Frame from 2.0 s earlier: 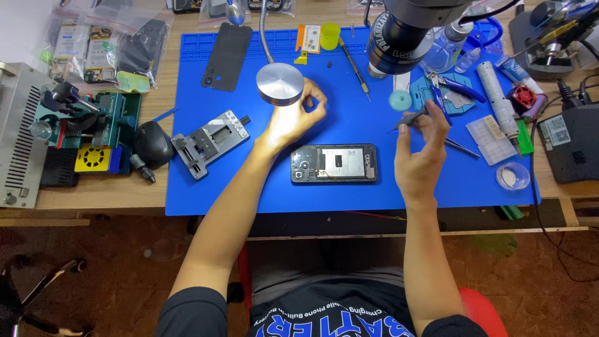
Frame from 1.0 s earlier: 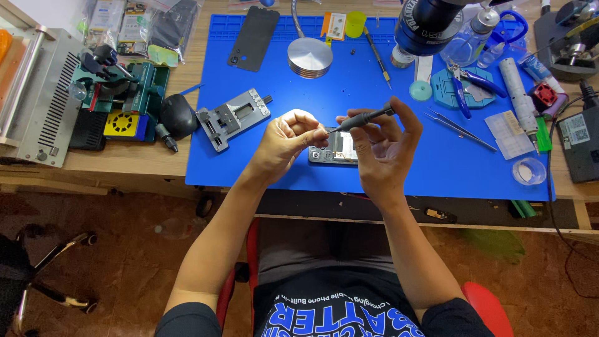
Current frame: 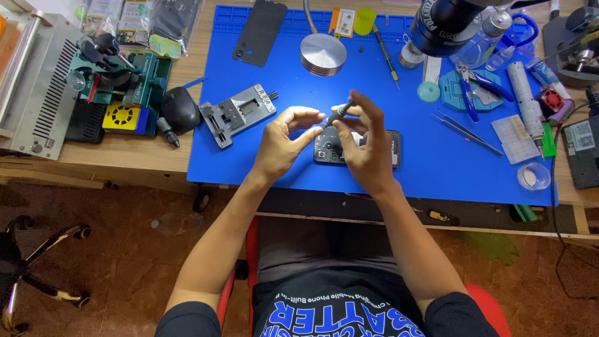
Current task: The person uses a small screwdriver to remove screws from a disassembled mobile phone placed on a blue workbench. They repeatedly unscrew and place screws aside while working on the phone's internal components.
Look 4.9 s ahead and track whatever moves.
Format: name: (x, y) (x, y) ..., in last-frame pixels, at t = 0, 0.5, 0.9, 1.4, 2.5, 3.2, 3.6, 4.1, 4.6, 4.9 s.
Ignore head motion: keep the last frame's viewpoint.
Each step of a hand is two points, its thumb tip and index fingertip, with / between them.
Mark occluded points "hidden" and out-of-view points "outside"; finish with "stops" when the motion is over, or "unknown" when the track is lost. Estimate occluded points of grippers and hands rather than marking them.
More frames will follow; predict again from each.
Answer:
small dark gray screwdriver: (337, 114) (325, 117) (323, 118) (325, 118) (444, 107) (451, 108) (361, 120) (359, 121) (333, 126) (329, 131)
left hand: (325, 132)/(319, 112) (300, 118)/(306, 108) (299, 119)/(306, 109) (301, 120)/(309, 111) (350, 93)/(351, 90) (329, 103)/(324, 97) (325, 130)/(324, 123) (321, 127)/(318, 120) (297, 116)/(298, 107) (297, 118)/(299, 108)
right hand: (338, 124)/(359, 89) (325, 126)/(330, 93) (324, 124)/(321, 106) (323, 125)/(326, 104) (432, 119)/(460, 92) (437, 118)/(474, 92) (354, 133)/(400, 101) (350, 133)/(398, 107) (334, 140)/(343, 103) (321, 147)/(328, 113)

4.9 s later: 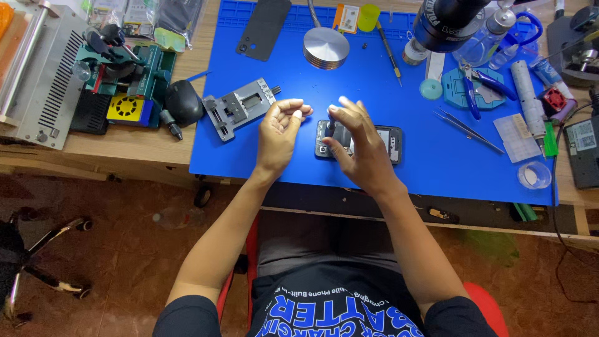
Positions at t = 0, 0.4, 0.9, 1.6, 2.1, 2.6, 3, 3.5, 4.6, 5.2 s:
small dark gray screwdriver: (331, 124) (334, 125) (348, 120) (449, 106) (468, 116) (459, 120) (460, 122) (434, 108) (424, 104) (443, 102)
left hand: (300, 111)/(302, 101) (300, 112)/(303, 103) (303, 115)/(306, 105) (345, 89)/(345, 87) (396, 121)/(391, 112) (392, 125)/(393, 121) (395, 123)/(395, 119) (396, 133)/(405, 111) (346, 76)/(355, 69) (387, 130)/(389, 127)
right hand: (323, 140)/(330, 105) (332, 135)/(332, 109) (348, 129)/(361, 98) (440, 117)/(470, 90) (460, 124)/(523, 104) (444, 128)/(507, 107) (445, 131)/(507, 113) (427, 118)/(460, 85) (419, 115)/(442, 82) (438, 113)/(466, 80)

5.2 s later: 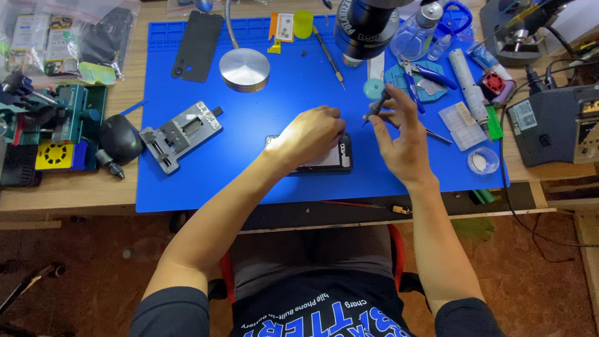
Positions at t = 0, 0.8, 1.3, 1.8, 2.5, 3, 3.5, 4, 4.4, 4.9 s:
small dark gray screwdriver: (376, 107) (382, 107) (396, 115) (390, 116) (391, 118) (386, 120) (387, 122) (379, 115) (350, 115) (347, 115)
left hand: (336, 136)/(338, 133) (341, 124)/(340, 120) (347, 134)/(345, 119) (346, 136)/(341, 123) (341, 128)/(337, 120) (341, 130)/(339, 122) (341, 129)/(339, 121) (341, 130)/(326, 102) (242, 109)/(241, 99) (244, 112)/(245, 102)
right hand: (375, 116)/(391, 84) (377, 121)/(396, 85) (387, 125)/(439, 86) (382, 128)/(430, 89) (382, 125)/(435, 97) (377, 128)/(431, 101) (375, 128)/(430, 106) (372, 124)/(411, 94) (348, 127)/(362, 95) (345, 125)/(357, 94)

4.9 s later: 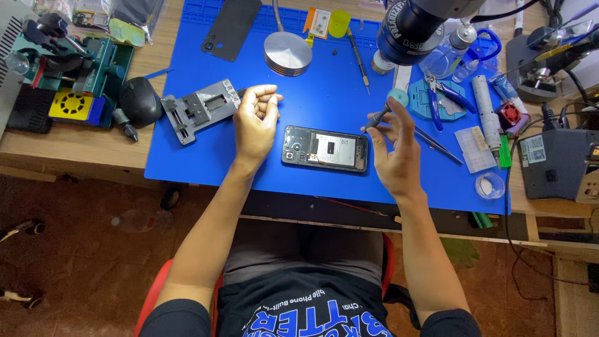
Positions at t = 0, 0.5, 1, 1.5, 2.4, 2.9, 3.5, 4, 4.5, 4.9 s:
small dark gray screwdriver: (377, 118) (375, 122) (379, 123) (381, 117) (383, 124) (394, 122) (413, 130) (412, 132) (394, 123) (386, 122)
left hand: (273, 99)/(276, 89) (312, 93)/(316, 88) (329, 85)/(328, 82) (335, 80)/(333, 79) (356, 132)/(358, 121) (347, 138)/(350, 127) (355, 138)/(357, 127) (374, 144)/(367, 123) (269, 113)/(267, 100) (276, 113)/(280, 102)
right hand: (372, 128)/(393, 100) (379, 127)/(384, 109) (381, 130)/(394, 106) (375, 126)/(392, 107) (379, 132)/(391, 109) (390, 128)/(417, 103) (411, 137)/(452, 112) (408, 137)/(450, 114) (395, 128)/(414, 102) (381, 126)/(395, 104)

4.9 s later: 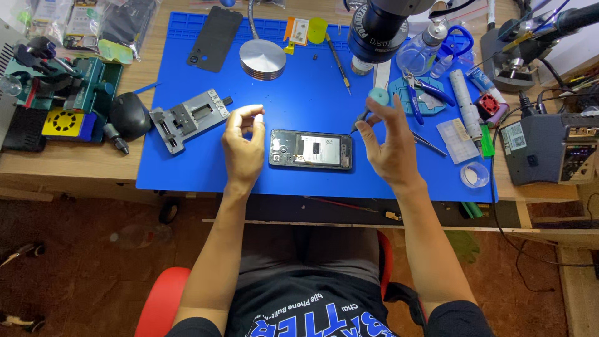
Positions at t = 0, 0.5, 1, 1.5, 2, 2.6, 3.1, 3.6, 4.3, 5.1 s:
small dark gray screwdriver: (361, 118) (363, 121) (370, 119) (399, 125) (397, 127) (374, 125) (365, 133) (367, 135) (366, 134) (386, 132)
left hand: (257, 117)/(260, 106) (309, 102)/(307, 100) (306, 99)/(302, 97) (345, 133)/(347, 121) (350, 136)/(350, 124) (286, 108)/(284, 91) (279, 110)/(280, 107) (285, 111)/(280, 110) (315, 129)/(314, 110) (345, 151)/(344, 138)
right hand: (357, 123)/(367, 100) (365, 127)/(369, 105) (368, 127)/(382, 103) (403, 130)/(445, 108) (395, 134)/(436, 117) (373, 135)/(385, 108) (368, 141)/(371, 114) (368, 140)/(374, 118) (365, 139)/(372, 118) (389, 136)/(420, 109)

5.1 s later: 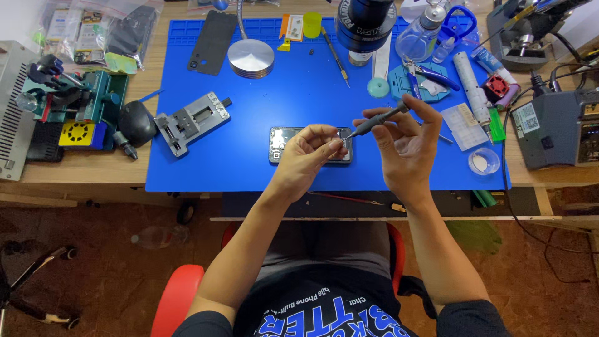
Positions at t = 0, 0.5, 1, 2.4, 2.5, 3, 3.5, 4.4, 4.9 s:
small dark gray screwdriver: (373, 122) (369, 120) (356, 129) (367, 127) (372, 129) (367, 132) stops
left hand: (337, 144)/(337, 131) (338, 137)/(330, 113) (292, 97)/(294, 88) (333, 158)/(329, 147) (335, 159)/(332, 148) (338, 156)/(335, 144) stops
right hand: (377, 125)/(406, 96) (364, 133)/(384, 97) (352, 143)/(361, 111) (367, 131)/(389, 101) (376, 130)/(402, 99) (373, 136)/(398, 104) (369, 137)/(398, 104) (374, 133)/(402, 102) (364, 139)/(396, 109)

